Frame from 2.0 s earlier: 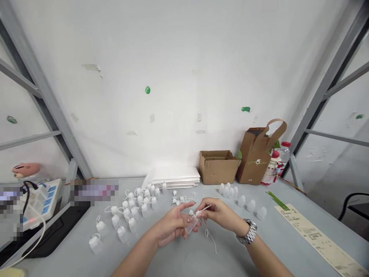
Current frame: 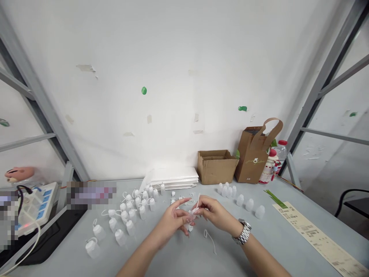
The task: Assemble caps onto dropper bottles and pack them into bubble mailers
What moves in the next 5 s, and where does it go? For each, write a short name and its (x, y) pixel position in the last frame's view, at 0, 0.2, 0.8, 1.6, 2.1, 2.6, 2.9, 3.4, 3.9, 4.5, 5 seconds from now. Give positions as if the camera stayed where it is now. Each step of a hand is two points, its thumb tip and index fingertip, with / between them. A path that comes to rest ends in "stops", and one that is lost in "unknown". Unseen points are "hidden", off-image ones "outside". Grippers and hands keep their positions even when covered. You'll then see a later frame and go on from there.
translucent dropper bottle with white cap and loop: (191, 216) (190, 214) (184, 205) (189, 209) (189, 211) (189, 211) (189, 211) (189, 211) (189, 212) (190, 213) (189, 208)
left hand: (194, 217)/(191, 199) (193, 217)/(188, 197) (184, 208)/(187, 199) (189, 213)/(193, 203) (189, 215)/(193, 205) (189, 214)/(193, 205) (189, 215)/(193, 205) (189, 215)/(193, 205) (188, 216)/(193, 205) (187, 217)/(196, 208) (187, 211)/(192, 202)
right hand: (196, 209)/(198, 214) (193, 207)/(196, 212) (202, 189)/(199, 191) (199, 193)/(199, 204) (197, 195)/(197, 206) (196, 195)/(199, 207) (197, 195)/(197, 206) (196, 195)/(198, 207) (196, 196)/(198, 209) (195, 201)/(198, 213) (201, 192)/(202, 204)

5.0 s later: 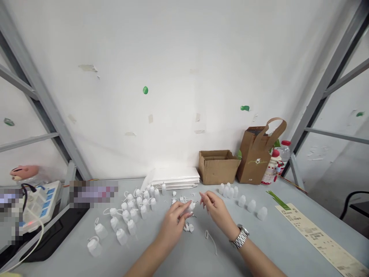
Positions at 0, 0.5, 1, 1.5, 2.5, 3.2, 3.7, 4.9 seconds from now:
translucent dropper bottle with white cap and loop: (190, 209) (192, 209) (166, 192) (160, 196) (164, 195) stops
translucent dropper bottle: (221, 189) (221, 189) (221, 189) (221, 189) hidden (191, 208) (180, 205) (184, 208)
left hand: (188, 212)/(193, 202) (194, 216)/(195, 202) (203, 236)/(204, 227) (205, 241)/(199, 236) (178, 199)/(179, 193) (188, 215)/(189, 199) (186, 205)/(185, 202) (189, 205)/(188, 198)
right hand: (202, 192)/(203, 204) (201, 198)/(203, 208) (172, 181)/(176, 184) (161, 187)/(165, 188) (220, 185)/(223, 186) (191, 205)/(190, 207) (195, 192)/(193, 193) (195, 201)/(191, 199)

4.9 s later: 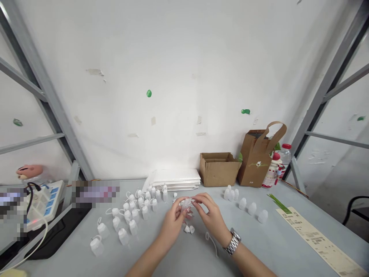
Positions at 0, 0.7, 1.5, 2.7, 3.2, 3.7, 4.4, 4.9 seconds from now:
thin white loop strap: (189, 200) (190, 195) (183, 198) (183, 200) (181, 198) (181, 196) (183, 195) (176, 191)
left hand: (189, 207)/(189, 199) (183, 200)/(186, 203) (183, 204)/(190, 200) (184, 206)/(191, 198) (184, 207)/(192, 199) (182, 207)/(191, 199) (181, 204)/(188, 196) (180, 199)/(181, 194)
right hand: (196, 202)/(191, 200) (183, 214)/(185, 216) (188, 214)/(187, 213) (195, 214)/(189, 218) (191, 215)/(191, 221) (187, 218)/(193, 223) (183, 216)/(187, 220) (188, 208)/(186, 215)

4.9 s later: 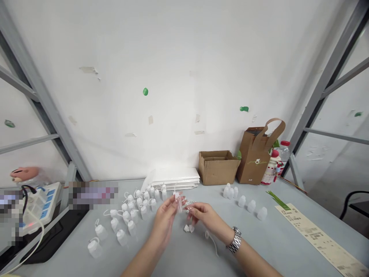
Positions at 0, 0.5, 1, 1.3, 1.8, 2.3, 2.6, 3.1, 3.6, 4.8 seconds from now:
translucent dropper bottle: (179, 203) (176, 203) (183, 204) (187, 210) (190, 218) (188, 214) stops
thin white loop strap: (175, 190) (174, 192) (184, 196) (188, 199) (194, 204) (196, 202) (194, 202) (192, 201) hidden hidden
small white bottle cap: (191, 229) (191, 223) (199, 197) (194, 202) (196, 211) (193, 210) (193, 210) (192, 208) hidden hidden
left hand: (179, 199)/(181, 194) (175, 197)/(171, 198) (188, 205)/(181, 207) (194, 211)/(185, 212) (197, 215)/(184, 209) (192, 215)/(185, 199) (191, 217)/(187, 199) (191, 215)/(185, 199) (186, 218)/(188, 201) (188, 214)/(183, 196)
right hand: (187, 207)/(185, 215) (193, 224)/(191, 222) (198, 197)/(195, 192) (194, 203)/(192, 202) (195, 212)/(194, 210) (195, 212)/(193, 211) (194, 210)/(194, 213) (194, 211)/(191, 208) (193, 208)/(196, 217) (193, 207)/(193, 213)

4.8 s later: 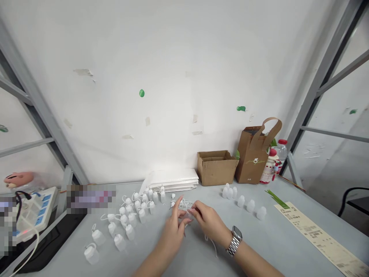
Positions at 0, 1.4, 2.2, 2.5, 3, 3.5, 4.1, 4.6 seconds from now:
left hand: (187, 216)/(182, 198) (193, 214)/(193, 210) (193, 216)/(192, 211) (192, 215)/(191, 211) (193, 217)/(193, 213) (193, 214)/(193, 210) (193, 214)/(193, 211) (190, 212)/(191, 207)
right hand: (192, 208)/(192, 215) (195, 198)/(200, 207) (195, 198)/(199, 207) (194, 199)/(199, 207) (193, 201)/(199, 212) (196, 198)/(194, 202) (193, 202)/(196, 212) (196, 198)/(195, 202)

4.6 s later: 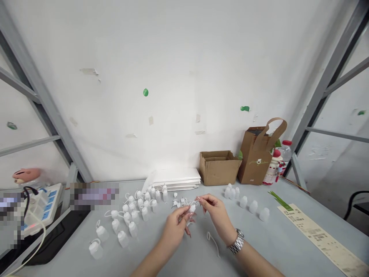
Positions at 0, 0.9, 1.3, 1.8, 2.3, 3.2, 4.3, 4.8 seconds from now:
translucent dropper bottle: (191, 211) (193, 196) (163, 202) stops
translucent dropper bottle: (227, 193) (227, 193) (227, 193) (227, 193) (227, 193) (194, 210) (187, 214) (198, 224)
thin white loop strap: (213, 241) (213, 241) (213, 241) (213, 241) (213, 241) (213, 241) (211, 236) (203, 213)
thin white loop strap: (196, 201) (197, 187) (165, 193) hidden hidden hidden hidden hidden
small white bottle cap: (193, 208) (195, 192) (164, 198) (161, 200) stops
left hand: (193, 211)/(193, 207) (192, 213)/(194, 209) (209, 252)/(205, 255) (208, 252)/(203, 255) (184, 209)/(182, 198) (198, 221)/(197, 208) (193, 213)/(192, 209) (205, 229)/(202, 226)
right hand: (198, 198)/(198, 202) (200, 185)/(200, 191) (163, 193)/(165, 201) (174, 192)/(173, 189) (228, 186)/(230, 187) (194, 207)/(195, 208) (205, 230)/(209, 227) (199, 205)/(205, 206)

